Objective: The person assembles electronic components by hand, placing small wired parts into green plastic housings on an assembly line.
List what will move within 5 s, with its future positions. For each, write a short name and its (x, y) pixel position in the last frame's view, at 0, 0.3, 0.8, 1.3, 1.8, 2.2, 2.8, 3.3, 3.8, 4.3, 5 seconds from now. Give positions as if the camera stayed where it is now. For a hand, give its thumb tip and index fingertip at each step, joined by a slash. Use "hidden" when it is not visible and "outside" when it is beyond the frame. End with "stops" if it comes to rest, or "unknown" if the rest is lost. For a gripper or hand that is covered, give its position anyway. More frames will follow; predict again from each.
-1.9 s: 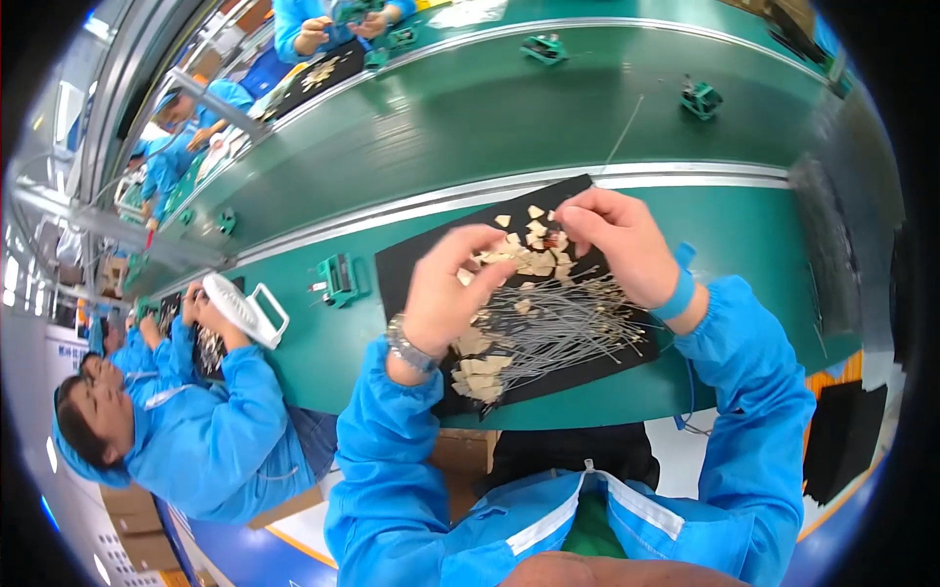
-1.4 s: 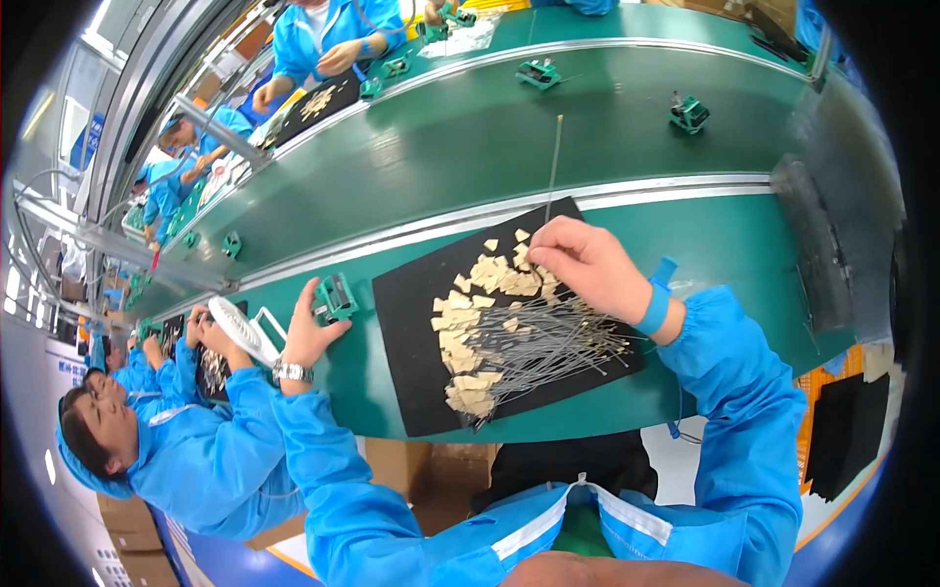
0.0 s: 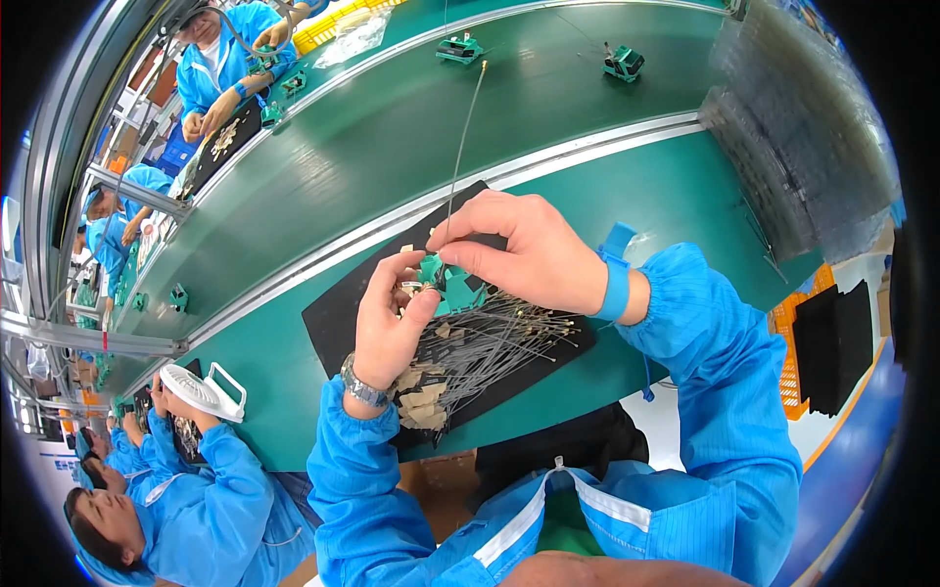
green plastic housing: (448, 286) (451, 288) (428, 266) (418, 264) (438, 279) (456, 291) (471, 294) (478, 293) (484, 293) (488, 295) (462, 270)
thin gray wire with gold connector: (461, 147) (435, 143) (447, 156) (477, 167) (438, 169) (445, 186) (454, 190) (462, 189) (465, 188) (459, 192) (411, 207)
left hand: (436, 294)/(420, 253) (440, 297)/(416, 250) (435, 290)/(414, 256) (447, 306)/(423, 293) (435, 316)/(410, 247) (434, 316)/(421, 254) (429, 317)/(417, 258) (429, 318)/(418, 258) (427, 319)/(418, 259) (428, 322)/(417, 261) (406, 313)/(400, 252)
right hand: (450, 250)/(448, 245) (454, 253)/(453, 255) (452, 251)/(447, 251) (445, 258)/(445, 255) (442, 258)/(440, 255) (441, 270)/(438, 268) (437, 277)/(432, 278) (435, 279)/(431, 282) (434, 281)/(427, 278) (435, 282)/(426, 277) (453, 302)/(418, 254)

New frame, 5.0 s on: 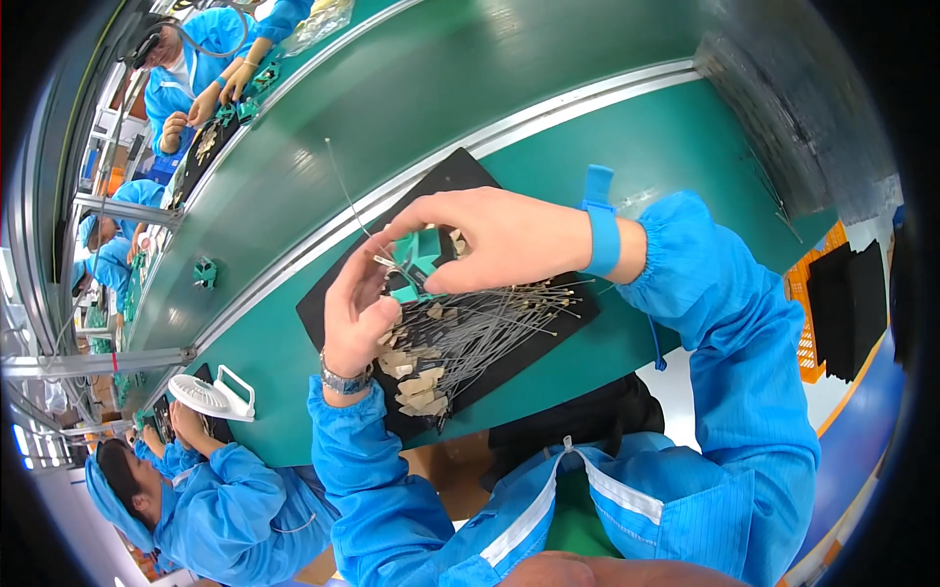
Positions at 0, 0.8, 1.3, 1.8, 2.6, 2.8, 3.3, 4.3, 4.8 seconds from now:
green plastic housing: (416, 261) (460, 77) (490, 53) (490, 53) (490, 53) (490, 53) (490, 53) (490, 53) hidden
thin gray wire with gold connector: (350, 198) (428, 80) (451, 54) (451, 54) (451, 54) (451, 54) (451, 54) hidden hidden
thin gray wire with gold connector: hidden hidden hidden hidden (482, 195) (471, 181) (449, 151) (443, 152) (433, 160)
left hand: (391, 300)/(382, 235) (413, 315)/(413, 295) (397, 302)/(398, 287) (366, 278)/(366, 274) (421, 265)/(419, 249) (403, 267)/(395, 247) (416, 277)/(413, 264) stops
right hand: (435, 285)/(394, 237) (469, 88)/(478, 42) (456, 158)/(441, 126) (448, 159)/(435, 136) (425, 233)/(419, 249) (416, 248)/(412, 255) (419, 255)/(425, 263) (423, 250)/(426, 259) (423, 255)/(431, 258)

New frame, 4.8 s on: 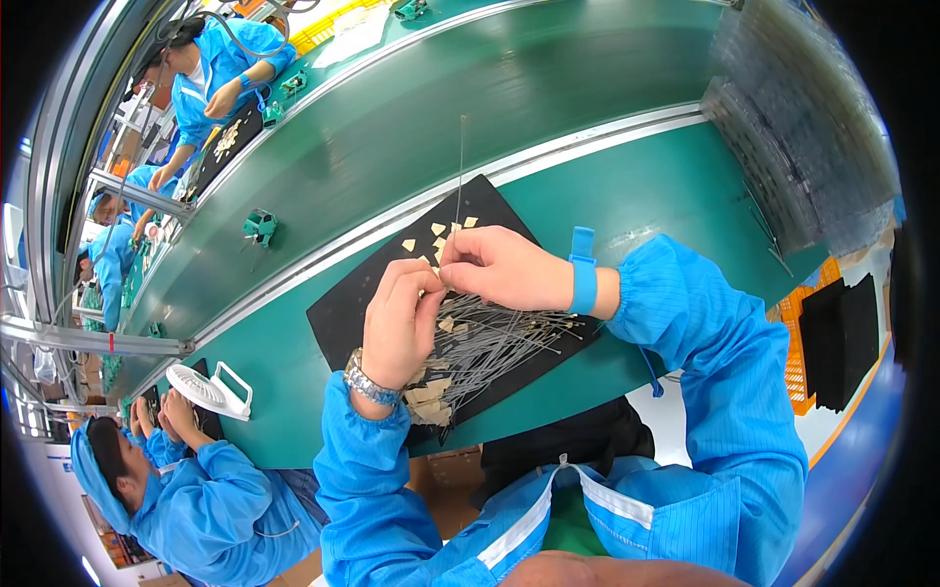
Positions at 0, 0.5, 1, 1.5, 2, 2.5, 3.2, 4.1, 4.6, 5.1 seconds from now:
green plastic housing: (260, 227) (260, 227) (260, 227) (260, 227) (260, 227) (260, 227) (260, 227) (442, 259) (459, 249) (460, 245)
thin gray wire with gold connector: (460, 183) (467, 168) (435, 209) (402, 254) (393, 218) (434, 200) (459, 152) (419, 149) (447, 137) (451, 140)
left hand: (437, 292)/(435, 283) (418, 279)/(419, 264) (433, 286)/(432, 276) (438, 293)/(437, 284) (435, 290)/(432, 281) (424, 287)/(415, 271) (322, 219)/(269, 194) (433, 278)/(432, 228) (440, 267)/(432, 222) (438, 265)/(430, 222)
right hand: (443, 271)/(449, 275) (442, 253)/(446, 259) (445, 278)/(441, 264) (447, 276)/(444, 270) (449, 277)/(448, 267) (448, 247)/(444, 245) (451, 228)/(450, 226) (445, 247)/(446, 249) (445, 231)/(448, 224) (446, 234)/(447, 227)

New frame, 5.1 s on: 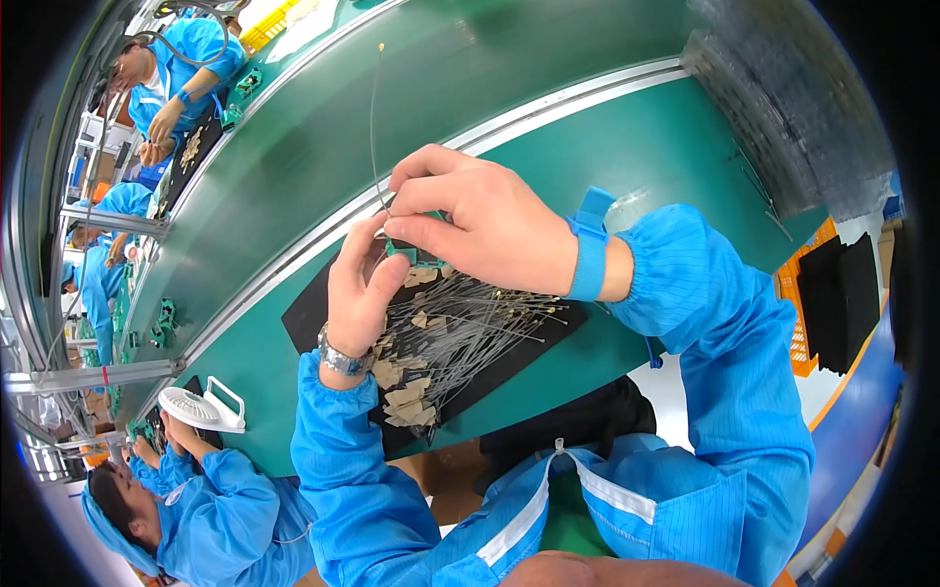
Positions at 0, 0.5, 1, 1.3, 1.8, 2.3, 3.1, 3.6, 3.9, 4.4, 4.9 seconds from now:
green plastic housing: (407, 247) (420, 249) (433, 247) (407, 231) (394, 212) (444, 58) (447, 34) (447, 34) (447, 34) (447, 34) hidden
thin gray wire with gold connector: (373, 129) (380, 129) (388, 166) (356, 149) (369, 128) (392, 86) (418, 44) (418, 44) (418, 44) hidden hidden
left hand: (403, 259)/(392, 212) (402, 259)/(394, 211) (390, 261)/(388, 211) (376, 258)/(379, 204) (385, 243)/(353, 193) (360, 271)/(335, 246) (394, 303)/(377, 272) (385, 297)/(383, 293) (372, 279)/(368, 269) (410, 315)/(409, 308) (423, 298)/(421, 292)
right hand: (401, 228)/(403, 219) (401, 229)/(402, 220) (397, 228)/(391, 212) (407, 231)/(388, 179) (424, 222)/(397, 166) (445, 76)/(453, 33) (454, 266)/(433, 234) (451, 268)/(452, 262) (451, 280)/(449, 265) (460, 305)/(457, 299) (467, 306)/(466, 300)

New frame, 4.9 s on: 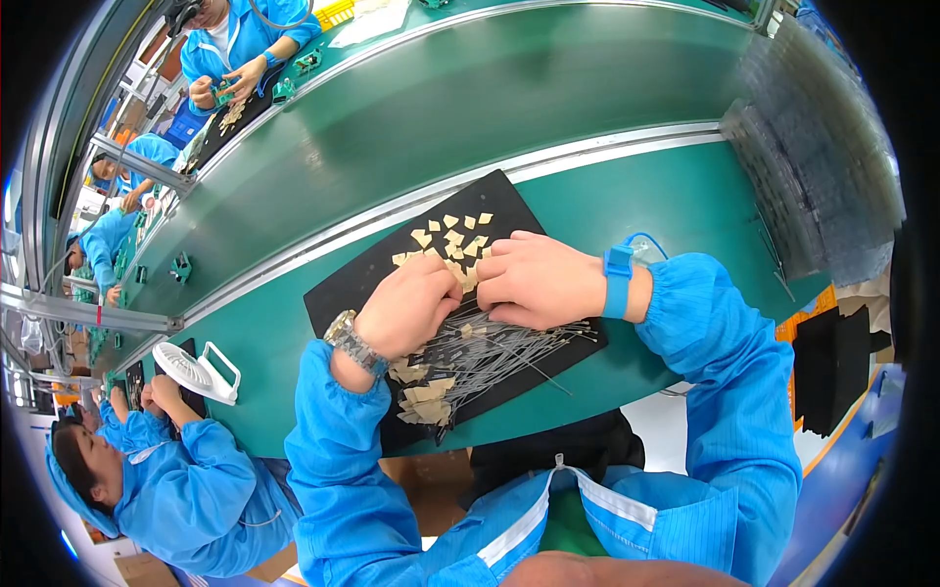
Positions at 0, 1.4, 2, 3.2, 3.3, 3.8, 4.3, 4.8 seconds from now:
thin gray wire with gold connector: (529, 362) (366, 213) (449, 194) (431, 186) (433, 181) (404, 189) (433, 198) (498, 168)
small beige tape piece: hidden (365, 237) (473, 278) (472, 278) (470, 276) (461, 276) stops
left hand: (454, 301)/(454, 296) (381, 259)/(371, 254) (462, 286)/(460, 268) (462, 287)/(461, 276) (461, 288)/(458, 275) (454, 286)/(436, 261) (453, 290)/(435, 272) (451, 287)/(435, 273)
right hand: (498, 316)/(497, 310) (532, 157)/(533, 155) (473, 261)/(464, 269) (471, 267)/(467, 276) (470, 267)/(467, 276) (473, 280)/(465, 267) (468, 267)/(458, 261) (466, 270)/(461, 268)

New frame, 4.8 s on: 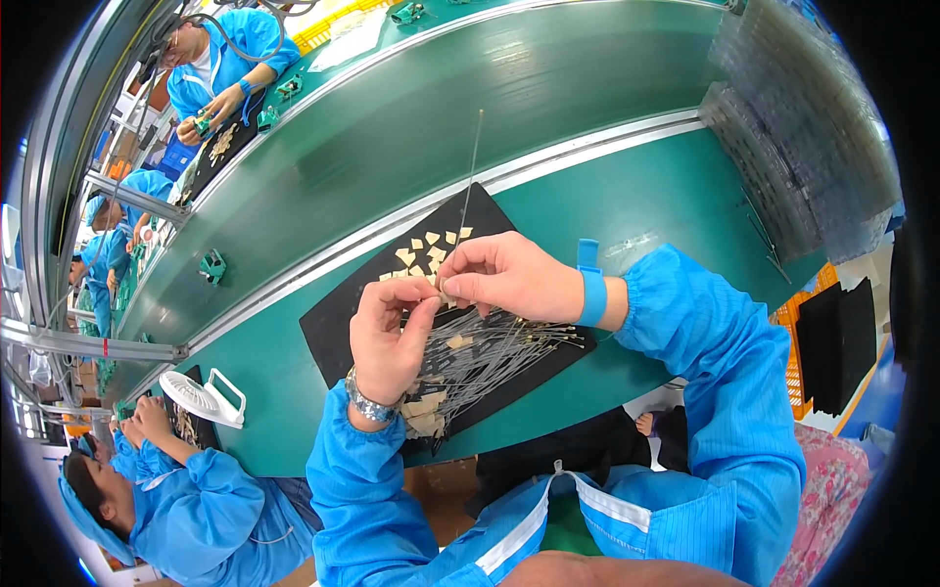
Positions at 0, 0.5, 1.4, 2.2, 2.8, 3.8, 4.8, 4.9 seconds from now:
thin gray wire with gold connector: (470, 183) (361, 237) (456, 178) (426, 187) (407, 206) (412, 205) (474, 172) (464, 178)
left hand: (434, 304)/(417, 292) (439, 302)/(424, 293) (445, 303)/(441, 287) (449, 308)/(443, 295) (445, 306)/(444, 300) (446, 303)/(442, 300) (442, 297)/(439, 281) (444, 298)/(440, 282)
right hand: (447, 287)/(442, 284) (458, 293)/(450, 283) (449, 277)/(453, 275) (450, 278)/(450, 276) (451, 289)/(455, 280) (451, 288)/(454, 279) (452, 269)/(456, 265) (451, 269)/(456, 267)

